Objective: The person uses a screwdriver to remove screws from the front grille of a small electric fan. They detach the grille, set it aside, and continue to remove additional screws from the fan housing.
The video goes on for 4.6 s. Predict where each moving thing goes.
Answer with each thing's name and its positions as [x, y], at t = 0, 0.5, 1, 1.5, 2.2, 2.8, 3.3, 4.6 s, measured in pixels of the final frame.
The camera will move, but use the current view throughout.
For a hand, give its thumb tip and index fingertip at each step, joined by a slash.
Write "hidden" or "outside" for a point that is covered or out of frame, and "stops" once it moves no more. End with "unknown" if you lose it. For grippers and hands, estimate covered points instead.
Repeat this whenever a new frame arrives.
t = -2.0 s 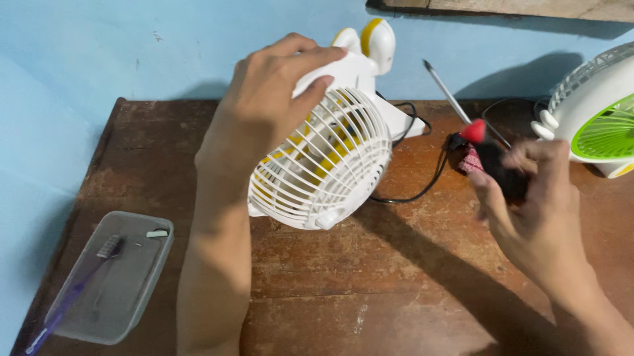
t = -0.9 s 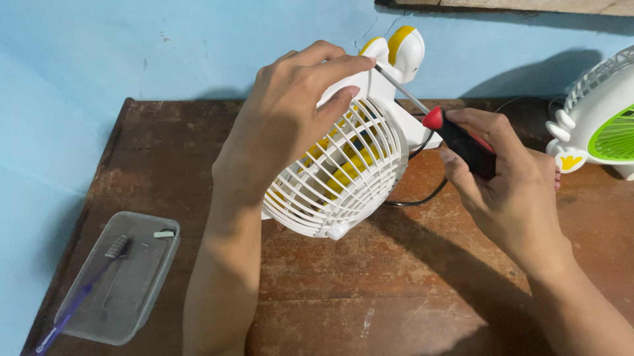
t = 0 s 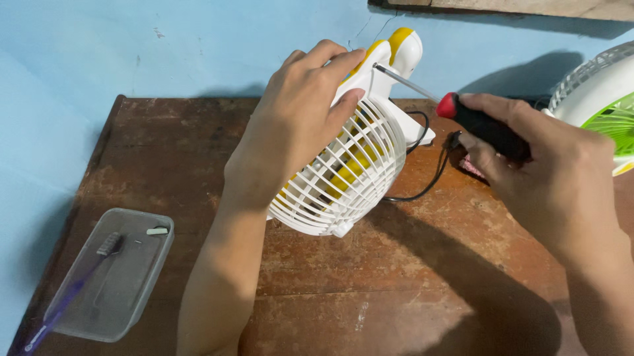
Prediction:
red and black screwdriver: [454, 108] [451, 105] [455, 97] [456, 98] [458, 97] [455, 95] [448, 94] [433, 83]
left hand: [360, 94]/[364, 49] [357, 95]/[360, 50] [360, 94]/[362, 51] [362, 97]/[363, 58] [361, 98]/[361, 58] [360, 96]/[360, 55] [353, 97]/[358, 48] [341, 91]/[343, 44]
right hand: [464, 137]/[472, 97] [453, 122]/[485, 100] [466, 116]/[495, 97] [474, 131]/[498, 95] [489, 110]/[517, 88] [481, 114]/[544, 68] [469, 117]/[527, 76] [457, 104]/[514, 64]

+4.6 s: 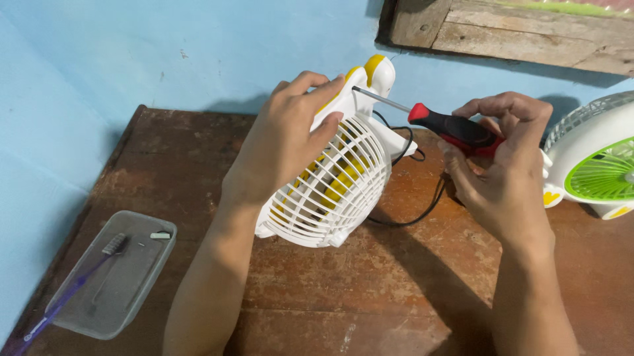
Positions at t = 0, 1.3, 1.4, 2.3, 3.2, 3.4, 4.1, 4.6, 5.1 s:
right hand: [446, 137]/[497, 106] [448, 134]/[499, 98] [444, 136]/[493, 101] [439, 142]/[485, 109] [444, 141]/[484, 106] [443, 128]/[488, 103] [443, 132]/[484, 104] [439, 132]/[487, 109] [448, 129]/[485, 115]

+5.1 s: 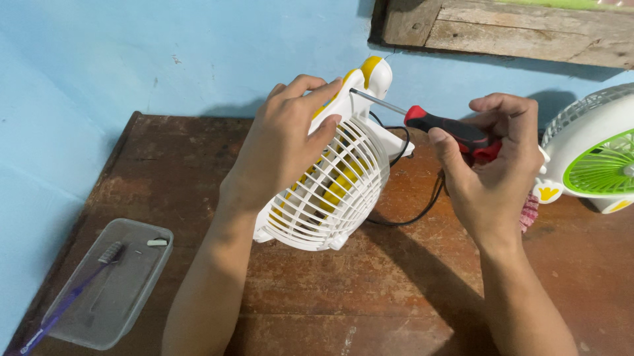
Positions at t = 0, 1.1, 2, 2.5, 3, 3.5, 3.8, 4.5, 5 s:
white and yellow electric fan: [318, 169] [323, 171] [345, 183] [342, 174] [349, 182] [351, 176] [350, 171] [350, 165] [356, 165]
red and black screwdriver: [420, 119] [423, 128] [436, 151] [434, 152] [428, 141] [407, 141] [406, 138] stops
left hand: [339, 120]/[344, 77] [344, 123]/[349, 80] [374, 195]/[388, 163] [366, 188]/[378, 157] [379, 212]/[396, 166] [381, 207]/[386, 132] [374, 197]/[329, 109] [356, 187]/[281, 101] [359, 192]/[299, 104]
right hand: [443, 129]/[479, 114] [444, 141]/[449, 136] [418, 180]/[422, 174] [414, 193]/[422, 186] [407, 186]/[426, 176] [390, 197]/[393, 158] [387, 186]/[408, 168] [383, 175]/[399, 166] [388, 182]/[394, 160]

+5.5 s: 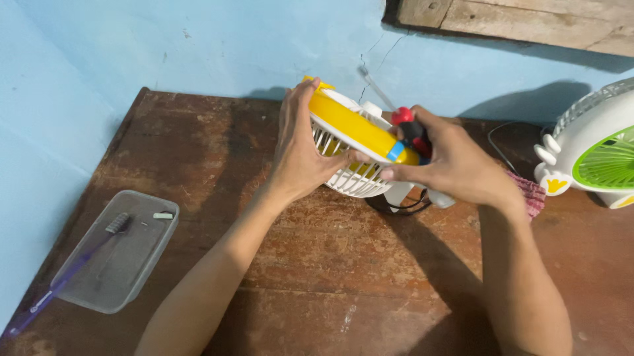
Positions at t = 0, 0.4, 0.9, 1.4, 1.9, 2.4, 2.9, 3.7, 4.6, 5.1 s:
white and yellow electric fan: [362, 140] [363, 143] [359, 135] [408, 130] [436, 140] [403, 154] [281, 178] stops
red and black screwdriver: [403, 119] [429, 104] [466, 100] [524, 162] [518, 178] [519, 186] [318, 229] [301, 222] [294, 231] [292, 234]
left hand: [365, 161]/[314, 82] [370, 163]/[313, 80] [384, 146]/[335, 63] [478, 160]/[489, 94] [498, 181]/[496, 139] [348, 202]/[319, 136] [279, 196]/[259, 162] [152, 227]/[160, 219] [163, 220]/[158, 217] [166, 214]/[156, 213]
right hand: [388, 181]/[395, 133] [410, 174]/[409, 129] [428, 170]/[446, 132] [468, 191]/[492, 175] [477, 189]/[486, 178] [490, 186]/[494, 183] [327, 235]/[325, 213] [313, 229]/[309, 210] [306, 241]/[298, 216] [304, 244]/[296, 218]

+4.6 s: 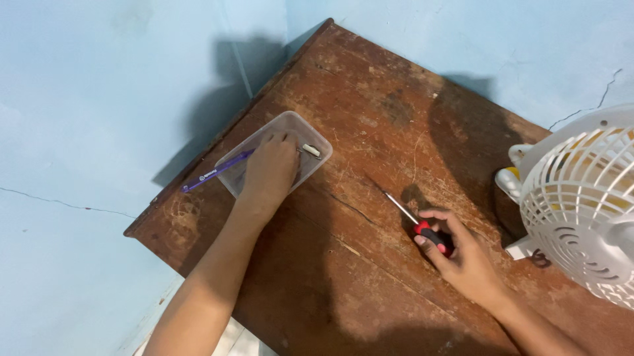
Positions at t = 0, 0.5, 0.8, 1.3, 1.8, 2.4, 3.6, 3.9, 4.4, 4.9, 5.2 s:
white and yellow electric fan: [588, 203] [588, 203] [588, 203] [588, 203] [588, 203] [588, 203] outside outside outside outside outside
red and black screwdriver: [423, 229] [424, 232] [427, 232] [435, 227] [437, 226] [437, 258] stops
small metal screw: hidden hidden hidden [380, 190] [431, 224] [516, 271] hidden hidden hidden hidden hidden
left hand: [294, 152]/[290, 147] [304, 149]/[295, 144] [317, 154]/[307, 148] [365, 201]/[362, 187] [408, 228]/[410, 217] [487, 276]/[498, 265] [543, 195]/[529, 142] [571, 187]/[539, 159] [591, 168]/[521, 155] [601, 174]/[514, 154] [607, 180]/[546, 137]
right hand: [419, 243]/[422, 214] [418, 246]/[421, 216] [418, 246]/[421, 217] [423, 240]/[430, 214] [422, 240]/[430, 220] [490, 273]/[483, 265] outside outside outside outside outside

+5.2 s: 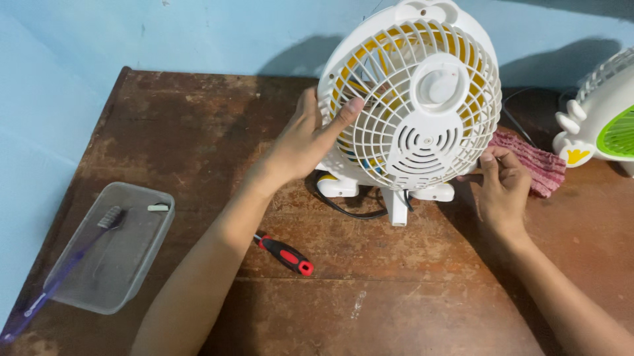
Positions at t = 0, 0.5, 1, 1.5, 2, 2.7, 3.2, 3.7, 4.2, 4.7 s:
white and yellow electric fan: [408, 107] [415, 112] [412, 109] [415, 117] [418, 112] [435, 110] [436, 102] [426, 99] [411, 101] [412, 103]
small metal screw: hidden hidden hidden [522, 77] hidden hidden [523, 83] [508, 81] hidden hidden
left hand: [356, 106]/[330, 83] [402, 158]/[372, 67] [427, 177]/[426, 101] [430, 191]/[437, 129] [431, 186]/[434, 128] [447, 166]/[454, 102] [444, 155]/[449, 91] [435, 156]/[441, 91] stops
right hand: [487, 150]/[476, 153] [483, 154]/[473, 151] [506, 139]/[505, 135] [546, 71]/[565, 65] [406, 3]/outside [562, 91]/[560, 90] [531, 88]/[527, 80] [514, 87]/[513, 78] [512, 84]/[509, 71] [518, 79]/[502, 68]

